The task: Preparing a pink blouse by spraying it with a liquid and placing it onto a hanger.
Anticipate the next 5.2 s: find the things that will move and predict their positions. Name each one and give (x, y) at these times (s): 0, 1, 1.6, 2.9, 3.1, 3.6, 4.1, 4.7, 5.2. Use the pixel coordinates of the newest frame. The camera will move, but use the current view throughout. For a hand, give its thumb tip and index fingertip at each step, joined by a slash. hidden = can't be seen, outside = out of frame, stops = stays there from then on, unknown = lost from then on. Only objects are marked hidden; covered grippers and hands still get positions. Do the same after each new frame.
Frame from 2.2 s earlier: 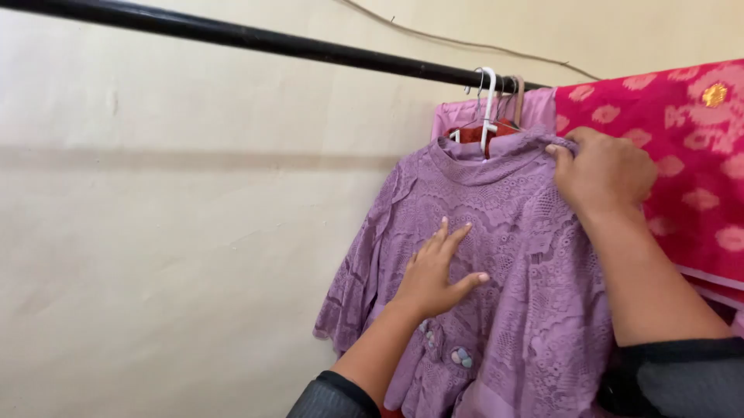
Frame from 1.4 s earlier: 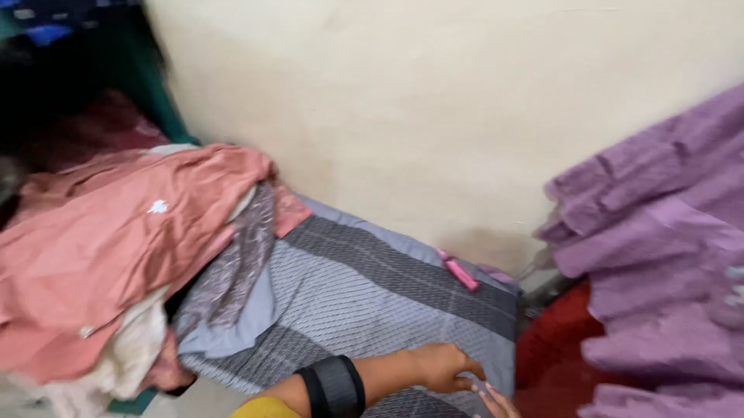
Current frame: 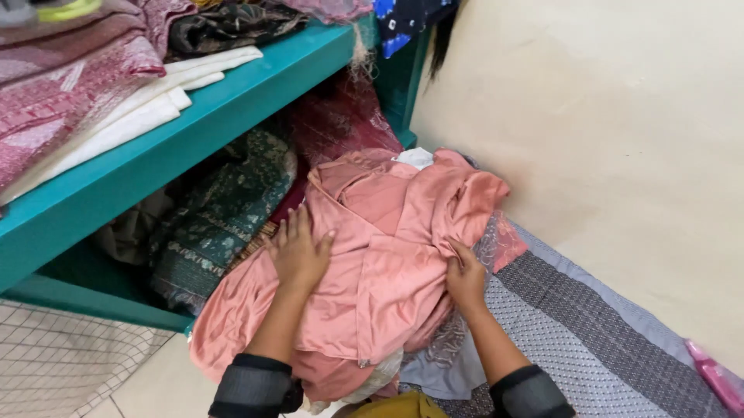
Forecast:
pink satin blouse: (366, 267) outside outside outside outside outside outside outside outside
left hand: (332, 232)/(301, 204) outside (450, 392)/(445, 373) outside outside (556, 397)/(584, 399) (530, 405)/(544, 377) outside outside
right hand: (453, 256)/(449, 237) outside (606, 413)/(625, 394) outside outside outside outside outside outside

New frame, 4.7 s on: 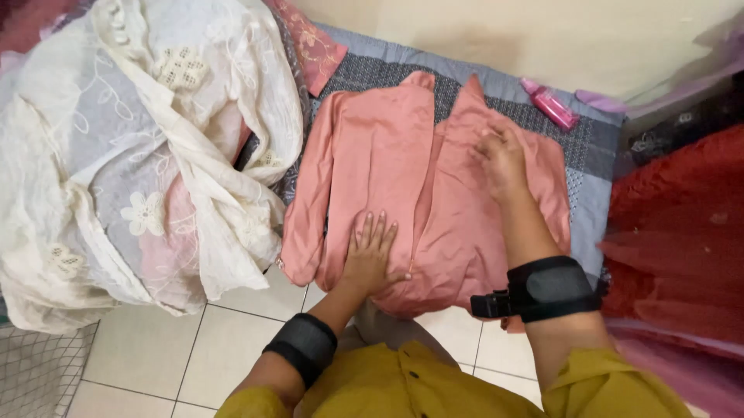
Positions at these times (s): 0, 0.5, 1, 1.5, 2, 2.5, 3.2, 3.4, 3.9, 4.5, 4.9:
pink satin blouse: (428, 197) (429, 198) (425, 199) (426, 193) (426, 191) (424, 186) (431, 210) (430, 236) (421, 300) (368, 295) (372, 198)
left hand: (409, 281)/(392, 223) (413, 285)/(397, 217) (411, 288)/(397, 219) (410, 289)/(398, 220) (437, 183)/(420, 140) (436, 189)/(431, 145) (429, 139)/(424, 89) (449, 212)/(495, 173) (445, 305)/(450, 284) (310, 234)/(297, 214) (314, 110)/(305, 105)
right hand: (485, 142)/(483, 139) (414, 272)/(416, 258) (421, 263)/(421, 255) (450, 156)/(452, 156) (441, 132)/(441, 130) (457, 75)/(457, 74) (497, 192)/(489, 175) (488, 238)/(474, 224) (480, 318)/(481, 302) (521, 330)/(525, 322) (571, 231)/(567, 224)

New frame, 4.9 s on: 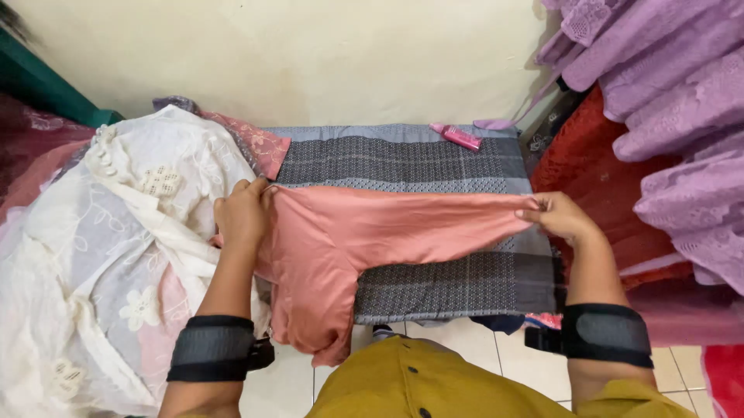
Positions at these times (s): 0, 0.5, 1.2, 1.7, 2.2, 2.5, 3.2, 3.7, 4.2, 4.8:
pink satin blouse: (343, 244) (338, 236) (358, 229) (349, 236) (339, 237) (345, 239) (347, 239) (355, 229) (351, 229) (345, 241)
small pink spray bottle: (458, 136) (458, 136) (460, 140) (444, 247) (409, 197) (393, 250) (465, 233) (502, 235) (548, 243) (559, 247)
left hand: (278, 186)/(270, 186) (298, 203)/(301, 191) (350, 224)/(336, 196) (344, 227)/(333, 202) (335, 240)/(321, 210) (337, 240)/(324, 211) (338, 242)/(324, 214) (364, 234)/(351, 208) (397, 272)/(391, 240) (391, 289)/(387, 255)
right hand: (514, 224)/(510, 221) (465, 189)/(471, 174) (441, 151)/(445, 125) (432, 235)/(422, 208) (391, 193)/(395, 165) (377, 257)/(375, 234) (428, 235)/(444, 211) (471, 238)/(483, 209) (519, 242)/(532, 215) (534, 240)/(552, 212)

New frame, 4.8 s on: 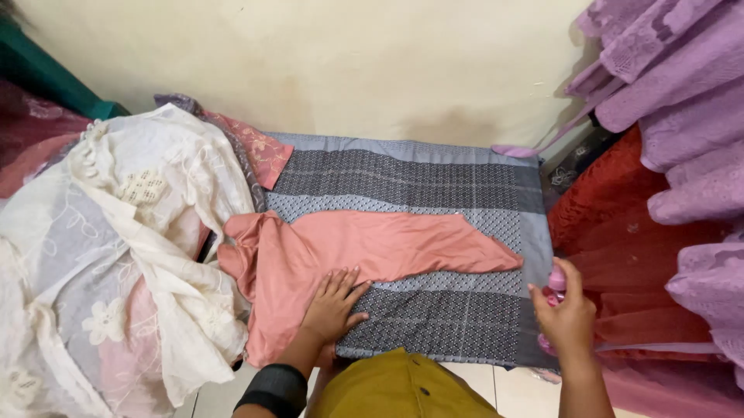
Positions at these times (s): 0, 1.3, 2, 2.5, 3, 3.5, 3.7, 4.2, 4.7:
pink satin blouse: (325, 261) (333, 262) (319, 293) (339, 329) (329, 197) (355, 243) (351, 246) (350, 251) (352, 254)
small pink spray bottle: (553, 300) (462, 245) (464, 296) (483, 390) (555, 270) (498, 334) (496, 323) (503, 286) (480, 306)
left hand: (368, 318)/(369, 281) (332, 237)/(317, 210) (315, 296)/(315, 257) (304, 317)/(321, 294) (256, 147)/(272, 118) (315, 303)/(332, 289) (339, 329)/(329, 315) (355, 334)/(356, 284) (361, 341)/(359, 292)
right hand: (526, 288)/(549, 261) (447, 239)/(467, 202) (448, 289)/(463, 271) (466, 378)/(485, 356) (528, 254)/(560, 250) (479, 317)/(497, 288) (477, 325)/(488, 299) (485, 278)/(500, 247) (397, 342)/(384, 311)

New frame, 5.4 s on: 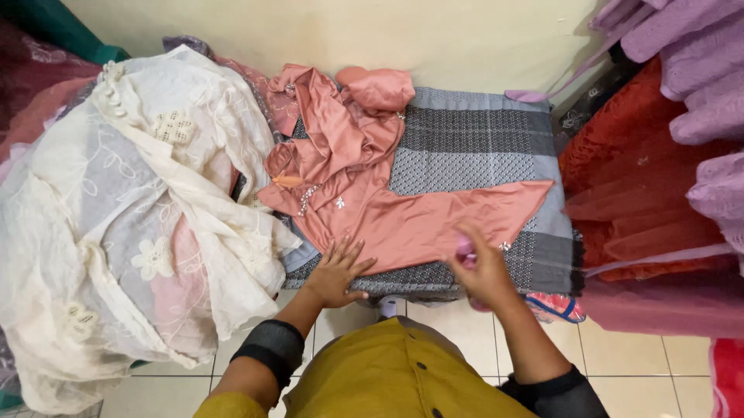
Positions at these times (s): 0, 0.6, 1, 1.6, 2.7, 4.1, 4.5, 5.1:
pink satin blouse: (366, 197) (362, 193) (373, 182) (381, 177) (369, 181) (385, 198) (389, 194) (389, 204)
small pink spray bottle: (468, 261) (503, 294) (450, 283) (518, 249) (451, 226) (427, 210) (409, 183) (436, 198)
left hand: (369, 295)/(375, 256) (363, 312)/(372, 267) (386, 291)/(394, 248) (442, 254)/(449, 218) (377, 276)/(387, 236) (340, 190)/(339, 177) (358, 194)/(368, 178) (337, 256)/(339, 244)
right hand: (438, 268)/(445, 233) (474, 284)/(489, 262) (449, 275)/(457, 253) (508, 247)/(522, 223) (438, 226)/(445, 200) (406, 212)/(412, 186) (390, 186)/(385, 150) (424, 212)/(413, 194)

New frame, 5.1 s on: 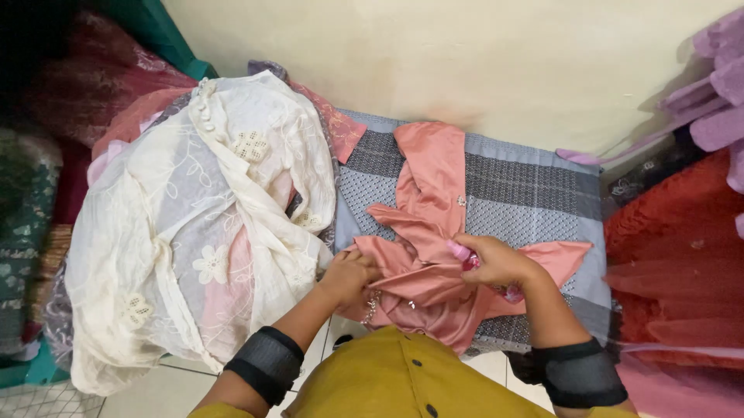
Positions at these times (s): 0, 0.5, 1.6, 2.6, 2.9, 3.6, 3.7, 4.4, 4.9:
pink satin blouse: (430, 261) (433, 276) (441, 399) outside (420, 335) (411, 259) (413, 261) (407, 263) (400, 260)
small pink spray bottle: (479, 267) (530, 303) outside outside (627, 382) (520, 289) (527, 292) (456, 281) (456, 328)
left hand: (369, 298)/(373, 287) (370, 264)/(377, 251) (379, 405)/(385, 389) outside (371, 290)/(373, 279) (404, 257)/(408, 223) (402, 261)/(402, 219) (400, 299)/(400, 258) (402, 341)/(396, 296)
right hand: (465, 279)/(457, 259) (513, 312)/(521, 284) outside outside (599, 371)/(618, 362) (506, 273)/(524, 260) (511, 278)/(532, 264) (441, 288)/(430, 255) (441, 317)/(441, 291)

